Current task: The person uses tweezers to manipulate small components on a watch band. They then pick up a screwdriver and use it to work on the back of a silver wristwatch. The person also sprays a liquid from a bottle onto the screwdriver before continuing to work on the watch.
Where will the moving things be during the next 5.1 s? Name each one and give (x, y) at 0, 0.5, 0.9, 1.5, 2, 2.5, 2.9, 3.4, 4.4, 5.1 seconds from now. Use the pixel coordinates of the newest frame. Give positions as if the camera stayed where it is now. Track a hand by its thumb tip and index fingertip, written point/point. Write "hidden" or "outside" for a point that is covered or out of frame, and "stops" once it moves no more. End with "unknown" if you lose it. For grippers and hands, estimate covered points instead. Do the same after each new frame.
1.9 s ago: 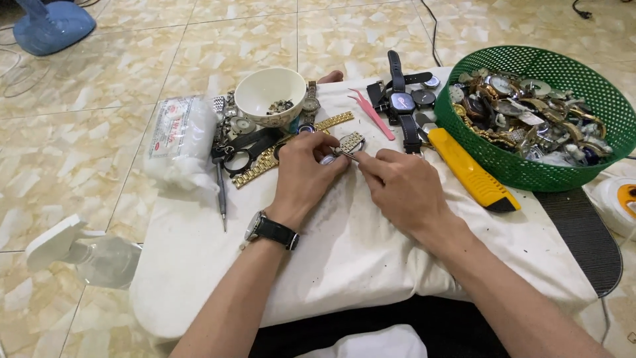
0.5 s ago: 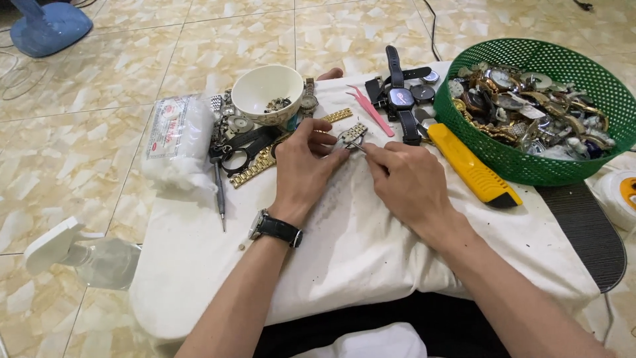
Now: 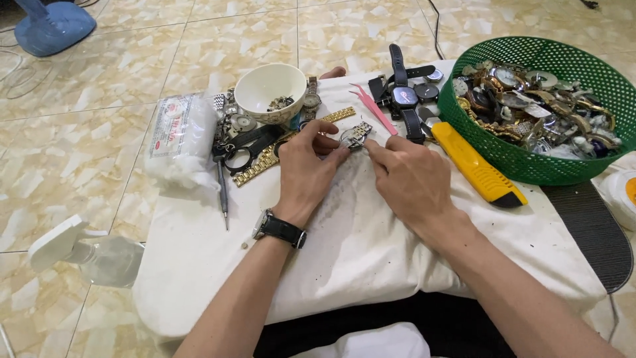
right hand: (377, 158)/(366, 145) (375, 155)/(366, 146) (371, 154)/(365, 146) (371, 154)/(366, 147) (375, 158)/(368, 148) (377, 152)/(374, 148) (374, 157)/(367, 147) (366, 165)/(360, 157) (371, 156)/(364, 141) (372, 147)/(368, 138)

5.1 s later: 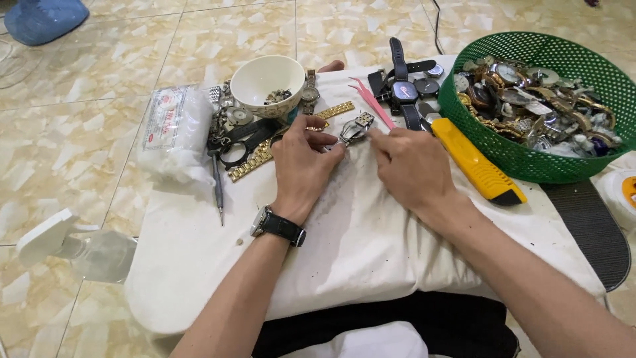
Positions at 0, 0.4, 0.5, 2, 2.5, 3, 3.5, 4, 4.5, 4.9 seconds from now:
right hand: (372, 141)/(368, 133) (370, 150)/(365, 144) (372, 144)/(368, 136) (377, 151)/(369, 139) (374, 148)/(367, 140) (375, 146)/(371, 135) (376, 151)/(372, 141) (380, 152)/(374, 145) (371, 154)/(365, 142) (368, 153)/(361, 144)

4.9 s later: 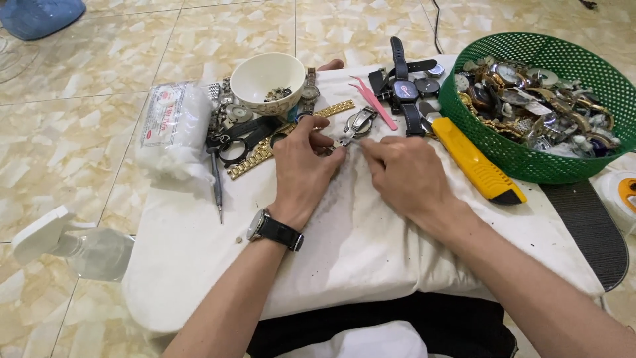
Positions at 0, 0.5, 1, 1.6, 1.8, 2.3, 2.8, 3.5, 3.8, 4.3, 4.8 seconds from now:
left hand: (343, 149)/(328, 124) (342, 148)/(329, 115) (343, 147)/(325, 112) (342, 146)/(333, 103) (342, 149)/(332, 101) (345, 149)/(328, 101) (344, 148)/(321, 104) (341, 145)/(322, 110) (342, 146)/(325, 111) (342, 144)/(325, 111) (343, 145)/(328, 116)

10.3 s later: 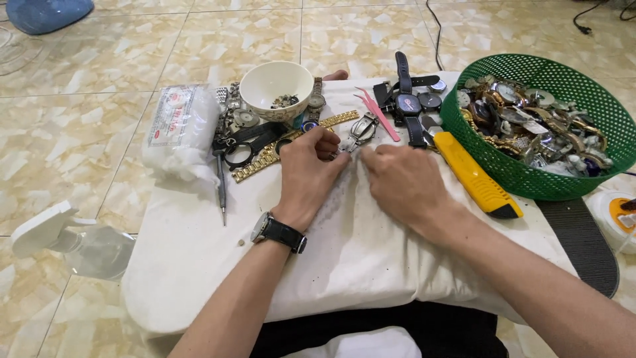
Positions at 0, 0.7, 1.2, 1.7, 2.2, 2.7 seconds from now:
right hand: (370, 161)/(369, 164) (374, 162)/(368, 162) (377, 150)/(376, 153) (368, 153)/(369, 151) (373, 163)/(363, 158) (370, 164)/(365, 152)

